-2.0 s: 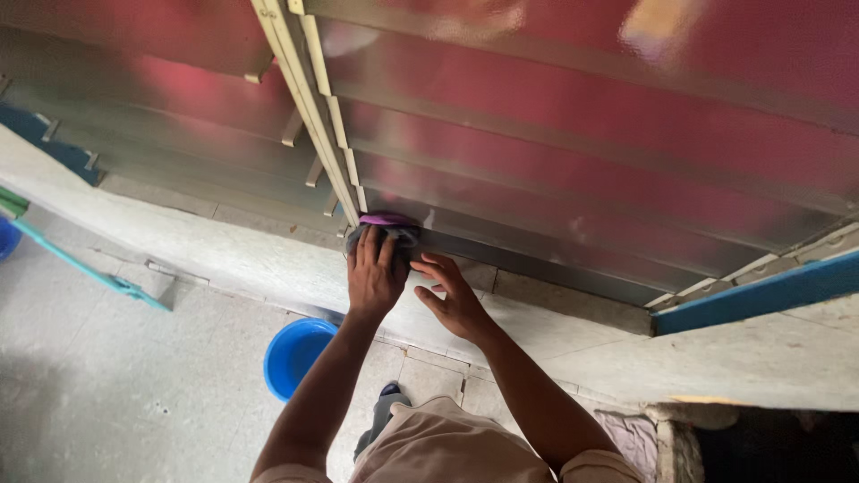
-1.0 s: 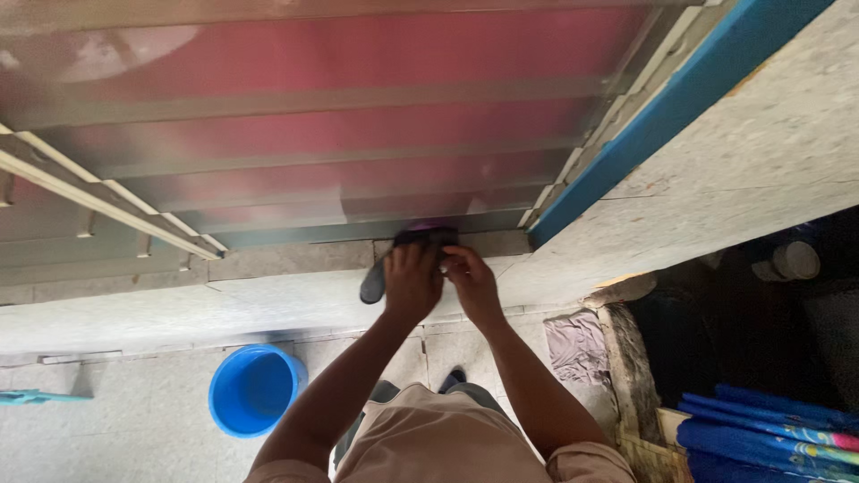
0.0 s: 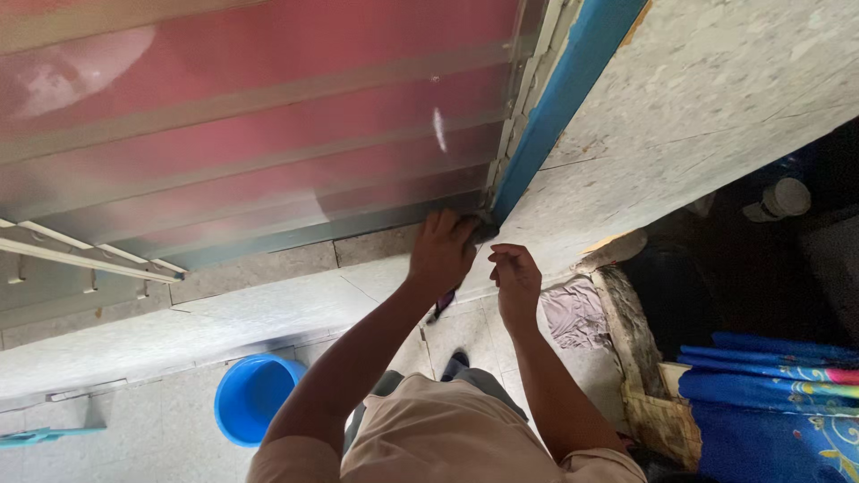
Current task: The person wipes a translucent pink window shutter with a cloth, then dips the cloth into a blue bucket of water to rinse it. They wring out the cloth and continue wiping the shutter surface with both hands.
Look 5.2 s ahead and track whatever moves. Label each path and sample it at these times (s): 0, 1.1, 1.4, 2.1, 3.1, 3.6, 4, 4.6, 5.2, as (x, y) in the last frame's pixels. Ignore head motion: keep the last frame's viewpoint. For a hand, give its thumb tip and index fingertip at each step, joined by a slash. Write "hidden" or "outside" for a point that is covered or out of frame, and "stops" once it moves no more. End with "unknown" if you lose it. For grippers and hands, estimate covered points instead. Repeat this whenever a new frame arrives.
purple and dark gray cloth: (464, 233) (446, 246) (456, 241) (270, 267) (198, 305) (232, 292) (189, 276) (304, 275) (482, 246)
left hand: (469, 247)/(472, 223) (483, 263)/(487, 249) (471, 264)/(479, 237) (261, 285)/(269, 255) (175, 319)/(172, 273) (188, 300)/(178, 271) (216, 324)/(170, 297) (311, 302)/(307, 295) (480, 282)/(475, 283)
right hand: (500, 256)/(495, 249) (496, 255)/(492, 249) (480, 265)/(476, 259) (334, 289)/(329, 284) (226, 337)/(227, 290) (254, 282)/(257, 281) (194, 311)/(194, 297) (321, 307)/(314, 296) (465, 278)/(457, 269)

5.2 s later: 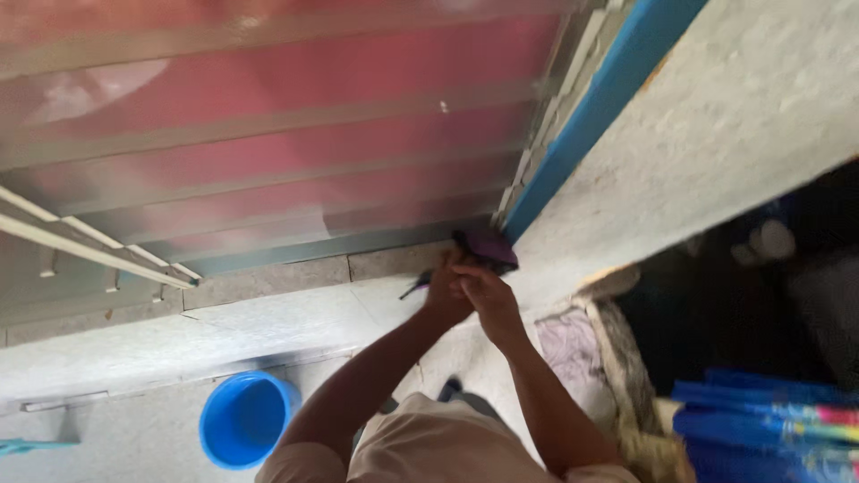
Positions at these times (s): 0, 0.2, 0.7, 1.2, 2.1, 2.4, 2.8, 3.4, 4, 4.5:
purple and dark gray cloth: (481, 252) (484, 268) (384, 75) (175, 71) outside outside (16, 441) (103, 422) (166, 411) (172, 395)
left hand: (478, 287)/(472, 288) (480, 284)/(483, 261) (431, 101)/(449, 57) (170, 79)/(155, 35) outside outside outside (97, 435)/(92, 428) (181, 417)/(176, 406) (173, 391)/(180, 391)
right hand: (465, 281)/(457, 272) (496, 281)/(488, 274) (435, 274)/(425, 267) (357, 290)/(345, 285) (25, 391)/(12, 334) outside (53, 437)/(51, 426) (123, 413)/(128, 404) (158, 410)/(169, 396) (163, 387)/(169, 396)

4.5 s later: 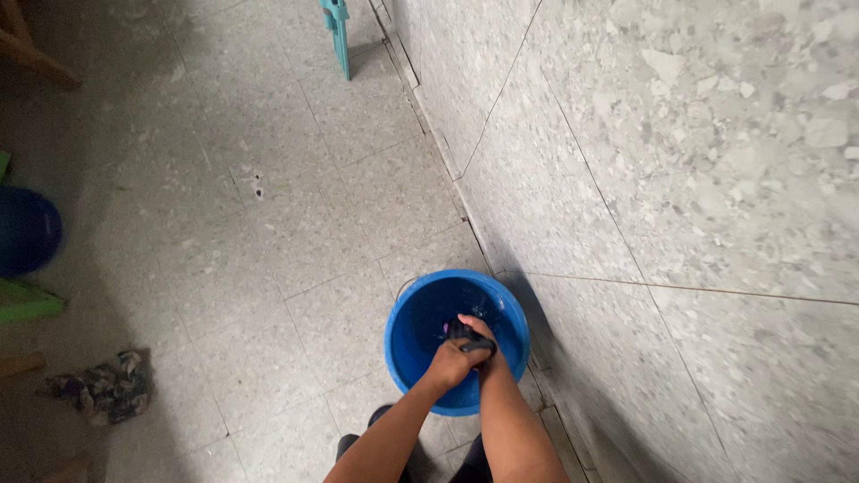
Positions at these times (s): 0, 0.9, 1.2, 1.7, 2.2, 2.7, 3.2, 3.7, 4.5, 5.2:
purple and dark gray cloth: (468, 337) (459, 316) (459, 331) (463, 326) (456, 328) (464, 343) (468, 368) (471, 376) (471, 368) (464, 357)
left hand: (485, 352)/(483, 354) (454, 324)/(455, 299) (466, 330)/(467, 320) (469, 315)/(457, 319) (454, 349)/(449, 312) (478, 378)/(470, 350) (457, 364)/(466, 349) (458, 342)/(480, 341) (488, 338)/(477, 334) (478, 353)/(459, 336)
right hand: (465, 307)/(454, 318) (467, 306)/(476, 311) (467, 311)/(470, 320) (469, 307)/(454, 313) (461, 328)/(473, 328) (470, 322)/(448, 332) (476, 341)/(459, 347) (488, 361)/(460, 361) (446, 374)/(455, 379) (445, 375)/(460, 361)

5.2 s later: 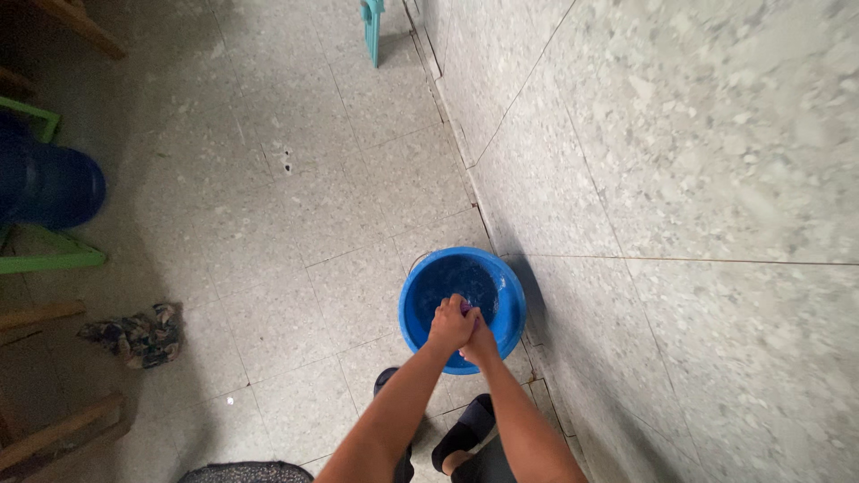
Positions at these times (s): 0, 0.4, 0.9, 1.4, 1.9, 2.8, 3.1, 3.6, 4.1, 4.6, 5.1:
purple and dark gray cloth: (466, 315) (485, 354) (473, 348) (473, 337) (472, 340) (496, 446) outside outside hidden hidden hidden
left hand: (478, 311)/(464, 298) (454, 371)/(493, 343) (466, 346)/(474, 334) (467, 333)/(465, 331) (457, 350)/(459, 343) (465, 453)/(471, 392) outside/(486, 467) outside unknown
right hand: (450, 329)/(461, 321) (472, 369)/(471, 370) (463, 371)/(472, 370) (468, 343)/(475, 329) (477, 344)/(480, 331) (501, 473)/(520, 441) outside outside unknown

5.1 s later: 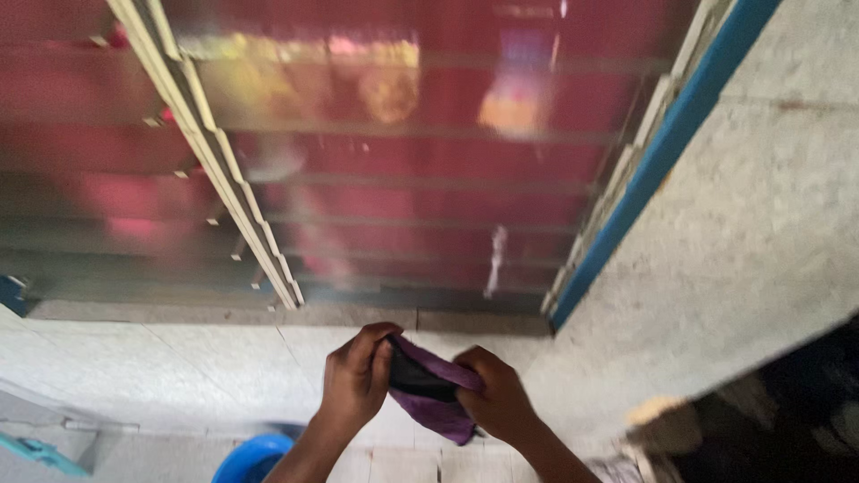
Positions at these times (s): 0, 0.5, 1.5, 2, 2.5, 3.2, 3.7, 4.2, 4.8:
purple and dark gray cloth: (429, 385) (428, 335) (182, 3) outside outside hidden outside hidden outside
left hand: (387, 343)/(393, 328) (348, 307)/(344, 304) (255, 42)/outside outside unknown
right hand: (465, 390)/(459, 371) (443, 275)/(416, 293) (357, 241)/(344, 172) outside outside unknown

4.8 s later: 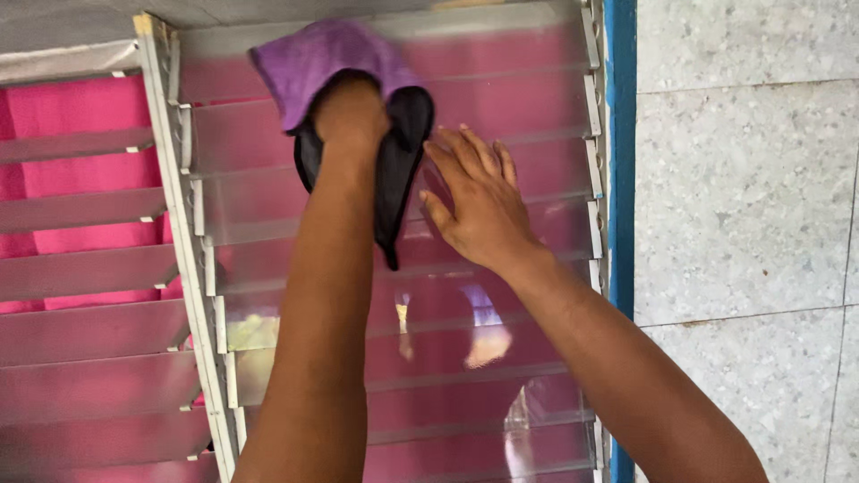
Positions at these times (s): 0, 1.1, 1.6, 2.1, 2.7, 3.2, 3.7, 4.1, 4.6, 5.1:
purple and dark gray cloth: (352, 101) (261, 98) (336, 99) (288, 101) (347, 117) (367, 134) (344, 135) (379, 127) (392, 137) (444, 141)
left hand: (376, 91)/(366, 95) (274, 100)/(268, 95) (349, 101)/(346, 100) (304, 101)/(301, 104) (350, 105)/(336, 67) (359, 183)/(339, 136) (352, 197)/(329, 195) (381, 169)/(342, 119) (355, 66)/(313, 56) unknown
right hand: (426, 198)/(430, 143) (358, 202)/(360, 144) (353, 196)/(360, 137) (345, 197)/(333, 174) (369, 141)/(385, 96) (350, 117)/(376, 67) (340, 104)/(343, 62) (386, 105)/(397, 49) (412, 97)/(421, 41) (475, 71)/(499, 19)

